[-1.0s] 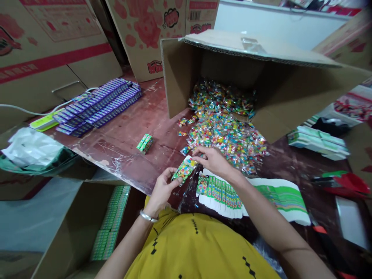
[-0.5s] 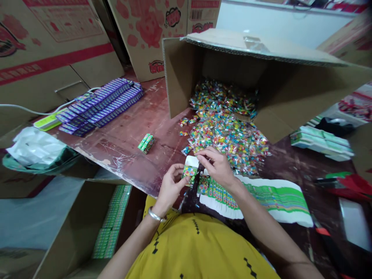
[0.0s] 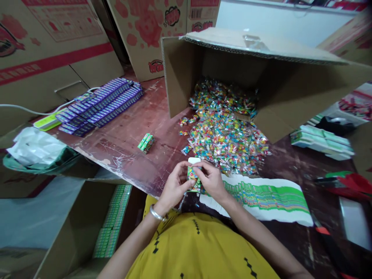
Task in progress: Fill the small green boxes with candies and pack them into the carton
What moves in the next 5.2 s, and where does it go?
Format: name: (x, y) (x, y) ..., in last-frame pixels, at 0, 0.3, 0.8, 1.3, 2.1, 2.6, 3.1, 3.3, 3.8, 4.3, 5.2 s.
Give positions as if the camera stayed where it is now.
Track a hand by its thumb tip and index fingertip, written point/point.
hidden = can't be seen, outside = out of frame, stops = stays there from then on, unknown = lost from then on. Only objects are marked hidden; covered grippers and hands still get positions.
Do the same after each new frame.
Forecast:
small green candy box: (194, 175) (193, 176) (194, 180) (194, 177) (180, 165) (150, 140) (152, 145) stops
small green candy box: hidden hidden hidden hidden hidden hidden (204, 183) (204, 183) (200, 187) (194, 190) (196, 181)
left hand: (197, 181)/(193, 166) (196, 180)/(190, 168) (196, 181)/(190, 169) (194, 179)/(188, 164) (180, 165)/(176, 163) (153, 143)/(146, 138) (206, 197)/(201, 167) (205, 194)/(199, 168) (200, 190)/(203, 180) (199, 193)/(203, 192) (195, 181)/(196, 172)
right hand: (195, 169)/(192, 166) (193, 169)/(192, 163) (195, 166)/(192, 158) (192, 165)/(195, 165) (185, 185)/(188, 154) (209, 173)/(210, 156) (208, 172)/(206, 169) (210, 173)/(206, 168) (210, 170)/(206, 164) (204, 191)/(204, 189) (201, 173)/(200, 174)

